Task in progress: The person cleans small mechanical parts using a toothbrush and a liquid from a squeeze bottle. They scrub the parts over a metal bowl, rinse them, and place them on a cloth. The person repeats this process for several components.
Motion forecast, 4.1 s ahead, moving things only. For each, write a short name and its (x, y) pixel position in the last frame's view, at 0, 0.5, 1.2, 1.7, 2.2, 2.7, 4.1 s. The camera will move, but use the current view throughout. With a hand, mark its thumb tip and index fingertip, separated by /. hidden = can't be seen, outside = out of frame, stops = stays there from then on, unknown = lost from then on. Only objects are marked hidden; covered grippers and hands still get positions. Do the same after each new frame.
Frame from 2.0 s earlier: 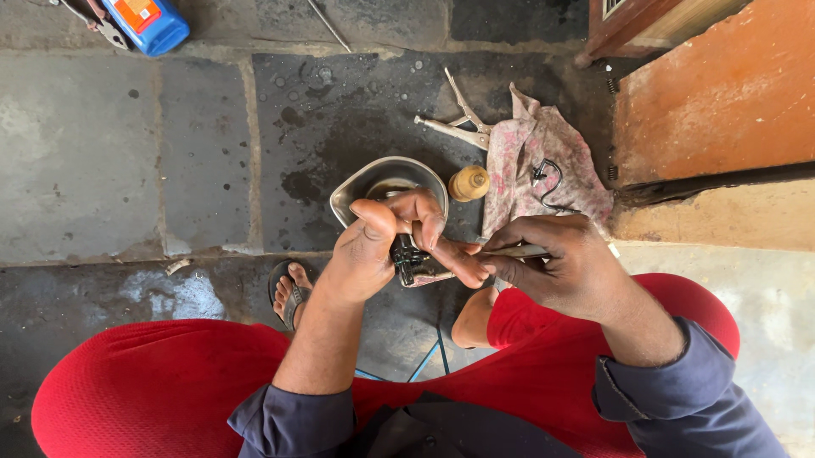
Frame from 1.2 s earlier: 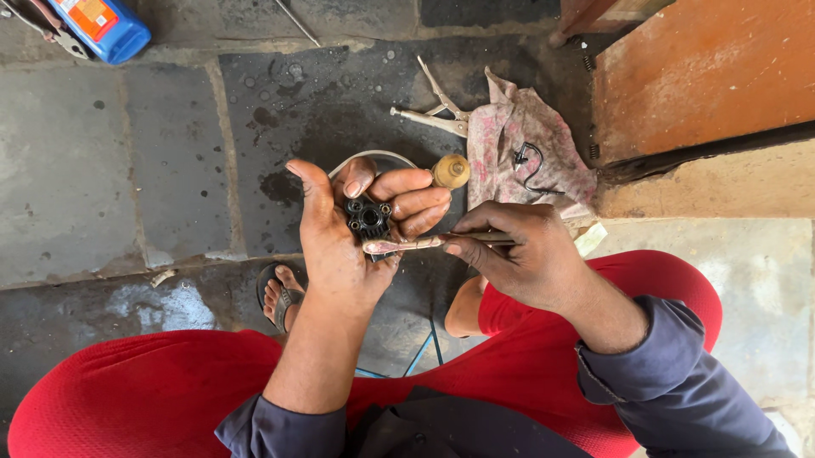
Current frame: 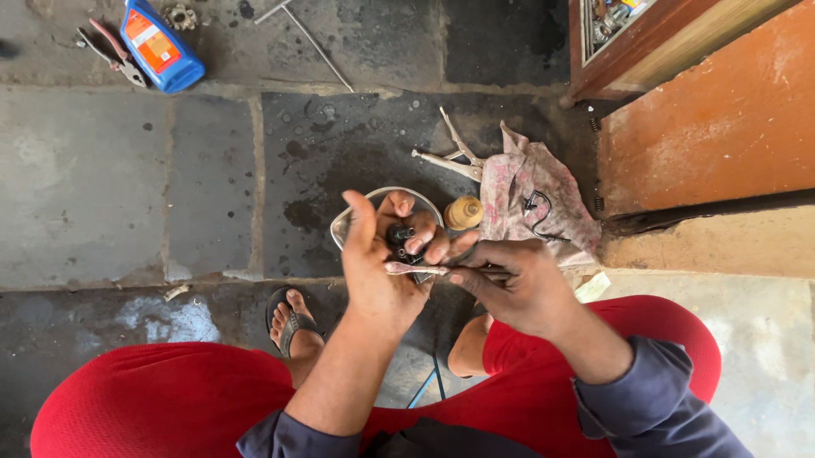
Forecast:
toothbrush: (448, 271) (478, 223) (454, 212) (464, 212) (476, 213) (415, 255) (430, 249)
black part with square connector: (404, 243) (399, 205) (382, 205) (386, 219) (373, 209) (379, 220) (371, 221)
left hand: (339, 192)/(402, 214) (368, 181)/(385, 167) (362, 180)/(364, 166) (381, 189)/(378, 183) (332, 175)/(369, 188) (306, 194)/(376, 197) (373, 207)/(360, 192)
right hand: (465, 270)/(474, 270) (490, 240)/(491, 242) (463, 233)/(472, 239) (414, 264)/(416, 262) (489, 235)/(482, 209) (449, 288)/(419, 253) (435, 260)/(430, 249)

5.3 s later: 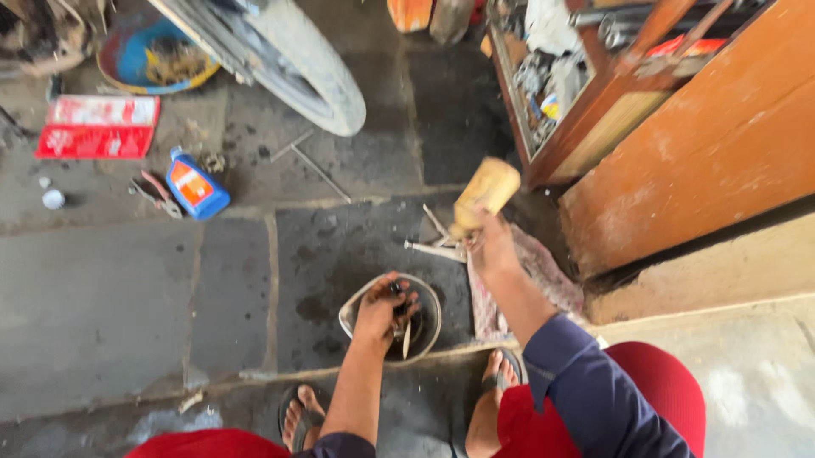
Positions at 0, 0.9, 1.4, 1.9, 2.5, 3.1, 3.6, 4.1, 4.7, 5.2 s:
yellow squeeze bottle: (485, 195) (466, 262) (464, 269) (462, 268) (466, 264) (468, 270) (468, 267) (466, 267) (445, 287) (438, 293)
black part with square connector: (399, 295) (410, 286) (410, 288) (411, 290) (411, 290) (416, 295) (418, 294) (418, 294) (393, 311) (393, 312)
left hand: (401, 296)/(397, 275) (413, 300)/(408, 269) (415, 302)/(411, 271) (415, 305)/(413, 273) (417, 304)/(414, 273) (421, 308)/(418, 278) (422, 308)/(419, 278) (422, 308)/(420, 277) (413, 318)/(401, 299) (386, 295)/(392, 286)
right hand: (479, 205)/(476, 199) (459, 296)/(473, 245) (458, 301)/(473, 251) (456, 303)/(470, 249) (461, 296)/(474, 243) (459, 302)/(477, 249) (460, 300)/(477, 248) (458, 300)/(476, 250) (435, 319)/(446, 270) (426, 321)/(438, 272)

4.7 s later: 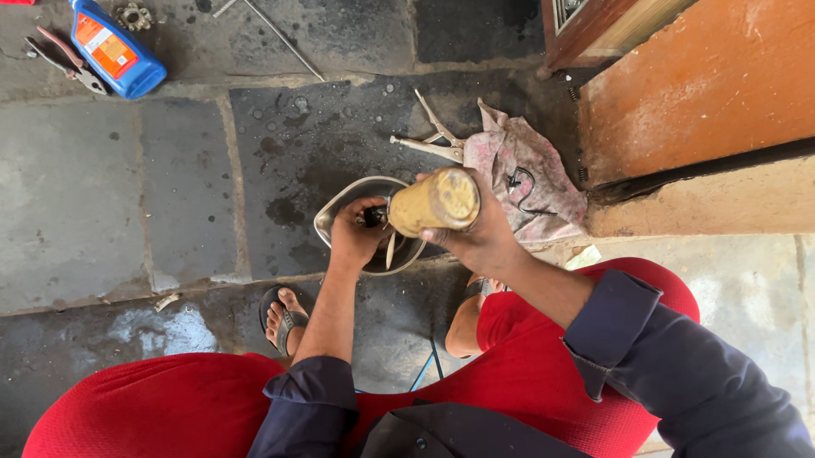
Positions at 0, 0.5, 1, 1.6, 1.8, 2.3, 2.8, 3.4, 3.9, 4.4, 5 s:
yellow squeeze bottle: (433, 204) (422, 210) (422, 219) (425, 212) (452, 175) (453, 172) (473, 171) (495, 187) (470, 186) (459, 183) (461, 178)
black part with square connector: (373, 216) (373, 218) (372, 215) (376, 224) (376, 217) (378, 227) (390, 221) (403, 214) (396, 206) (375, 204) (369, 235)
left hand: (396, 225)/(383, 204) (365, 198)/(373, 188) (353, 195)/(379, 194) (374, 197)/(377, 190) (390, 222)/(381, 201) (368, 199)/(370, 196) (387, 226)/(381, 215) (406, 227)/(403, 196) (408, 218)/(401, 175) (391, 212)/(377, 172) (373, 221)/(370, 234)
right hand: (419, 235)/(436, 177) (409, 237)/(425, 180) (411, 255)/(424, 196) (414, 248)/(427, 184) (440, 200)/(459, 151) (445, 191)/(463, 149) (477, 178)/(481, 155) (479, 207)/(505, 165) (450, 217)/(477, 161) (441, 215)/(469, 156) (451, 194)/(467, 155)

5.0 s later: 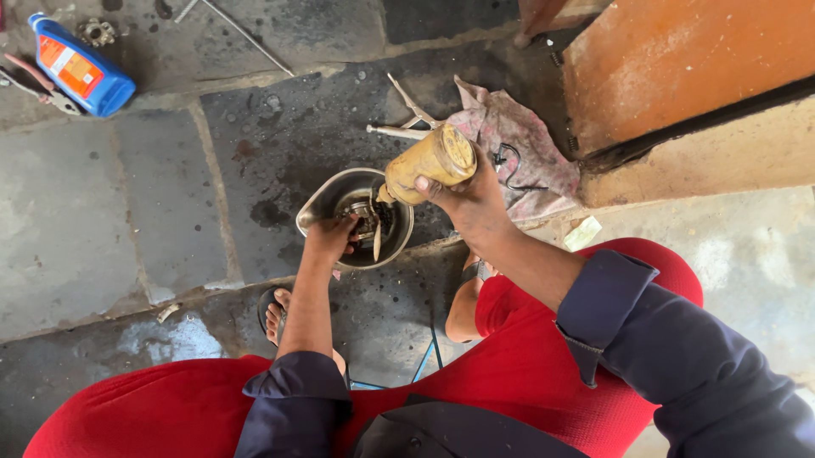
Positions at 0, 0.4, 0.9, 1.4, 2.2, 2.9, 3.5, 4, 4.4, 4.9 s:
toothbrush: (377, 230) (377, 230) (377, 230) (377, 230) (377, 230) (377, 230) (377, 230) (382, 231) (388, 231) (375, 260)
yellow squeeze bottle: (429, 165) (501, 127) (581, 94) (549, 94) (432, 157) (437, 154) (432, 169) (428, 181) stops
black part with square connector: (355, 229) (351, 208) (414, 197) (476, 186) stops
black part with tube nozzles: (385, 216) (385, 216) (385, 216) (375, 210) (357, 198) (333, 192) (284, 213) (283, 252) (300, 258) (336, 278)
left hand: (358, 214)/(357, 228) (372, 204)/(358, 194) (472, 201)/(458, 184) (380, 213)/(381, 198) (357, 217)/(356, 177) (315, 200)/(339, 170) (268, 195)/(291, 191) (250, 214)/(296, 240) (253, 214)/(321, 244) (288, 232)/(355, 278)
right hand: (419, 184)/(435, 140) (504, 136)/(506, 110) (597, 98)/(584, 92) (568, 98)/(553, 92) (415, 191)/(436, 132) (430, 124)/(434, 139) (405, 174)/(403, 153) (384, 232)/(394, 232) (422, 245)/(408, 234) (409, 264)/(384, 245)

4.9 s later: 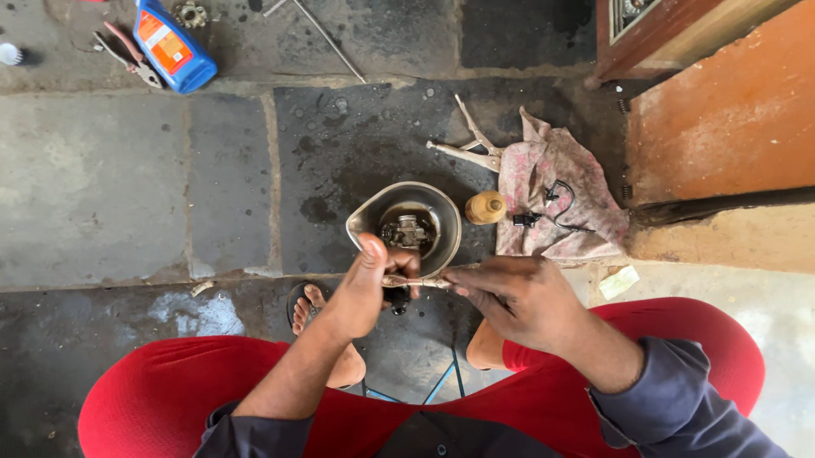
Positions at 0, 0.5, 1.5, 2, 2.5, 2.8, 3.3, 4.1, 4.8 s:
toothbrush: (446, 284) (444, 282) (454, 267) (447, 265) (475, 236) (484, 191) (435, 239) stops
black part with tube nozzles: (397, 293) (369, 277) (369, 258) (391, 273) (385, 276) (361, 287) (364, 282) (369, 273) (417, 309)
left hand: (363, 241)/(408, 293) (324, 220)/(396, 265) (322, 212)/(379, 254) (348, 240)/(403, 253) (342, 247)/(401, 276) (363, 248)/(374, 273) (363, 267)/(372, 280) (391, 272)/(379, 268) (439, 316)/(416, 306)
right hand: (471, 292)/(451, 269) (464, 293)/(449, 276) (473, 269)/(473, 266) (467, 270)/(467, 256) (495, 244)/(497, 233) (501, 207)/(498, 203) (437, 194)/(440, 193) (409, 153)/(401, 147) (445, 304)/(433, 290)

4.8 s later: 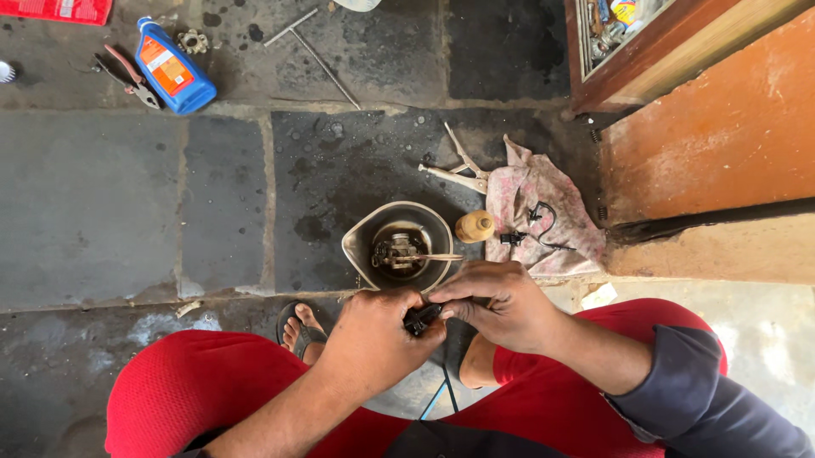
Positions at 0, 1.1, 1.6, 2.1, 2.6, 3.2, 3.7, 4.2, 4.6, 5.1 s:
toothbrush: (428, 257) hidden (460, 251) (430, 279) (429, 285) (432, 257) (433, 240) (433, 240) (433, 240) hidden
yellow squeeze bottle: (475, 226) (475, 226) (475, 226) (475, 226) (475, 226) (475, 226) (488, 187) (506, 134) (522, 189) (474, 223)
black part with tube nozzles: (422, 318) (392, 290) (377, 281) (365, 291) (374, 285) (400, 258) (391, 278) (398, 268) (403, 258) (404, 264)
left hand: (442, 324)/(421, 315) (376, 253)/(410, 266) (355, 240)/(377, 265) (358, 242)/(362, 276) (366, 240)/(376, 277) (385, 225)/(403, 243) (384, 253)/(398, 264) (412, 280)/(417, 268) (417, 265)/(426, 258) (422, 271)/(430, 257)
right hand: (448, 312)/(437, 299) (425, 267)/(413, 250) (471, 259)/(459, 249) (457, 278)/(440, 266) (445, 286)/(445, 276) (432, 276)/(410, 266) (464, 216)/(466, 208) (536, 134)/(519, 140) (489, 243)/(512, 165) (449, 276)/(451, 227)

